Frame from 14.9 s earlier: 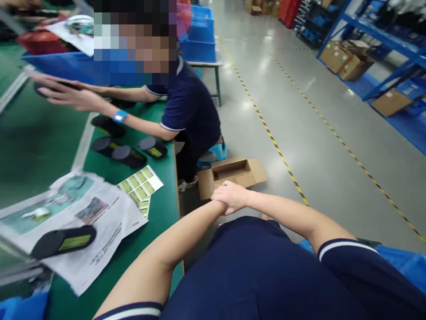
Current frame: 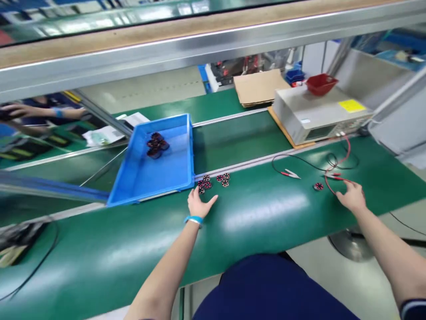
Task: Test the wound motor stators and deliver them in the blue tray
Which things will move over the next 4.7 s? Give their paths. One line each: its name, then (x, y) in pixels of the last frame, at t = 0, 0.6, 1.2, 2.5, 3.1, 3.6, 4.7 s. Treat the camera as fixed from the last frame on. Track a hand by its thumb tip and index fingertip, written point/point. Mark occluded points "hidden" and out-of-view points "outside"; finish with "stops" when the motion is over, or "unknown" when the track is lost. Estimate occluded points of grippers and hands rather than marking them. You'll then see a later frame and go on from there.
bunch of small stators: (210, 182) (224, 177) (271, 189) (279, 193) stops
small wound stator: hidden hidden hidden (300, 160) (296, 208) (297, 213) (293, 203)
test clip with red lead: (336, 177) (332, 175) (329, 175) (328, 178) (330, 177) (356, 191) (314, 205)
left hand: (216, 197)/(199, 187) (233, 179)/(223, 170) (276, 189)/(269, 177) (305, 162)/(300, 159) (305, 210)/(298, 207) (303, 216)/(296, 203) (297, 209)/(291, 208)

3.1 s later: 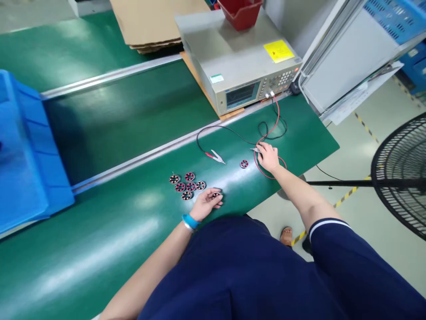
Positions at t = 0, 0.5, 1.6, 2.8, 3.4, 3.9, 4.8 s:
small wound stator: (216, 196) (222, 197) (221, 186) (221, 185) (222, 184) (222, 183) (228, 181)
test clip with red lead: (256, 150) (272, 162) (230, 187) (228, 185) (227, 186) (227, 186) (298, 165)
left hand: (223, 197)/(221, 192) (229, 198)/(223, 185) (225, 191)/(219, 191) (225, 189)/(221, 190) (223, 189)/(222, 191) (224, 189)/(222, 191) (216, 164)/(211, 153)
right hand: (259, 154)/(257, 147) (273, 163)/(271, 157) (234, 193)/(227, 186) (227, 190)/(222, 186) (228, 190)/(222, 186) (228, 190)/(222, 185) (300, 163)/(298, 160)

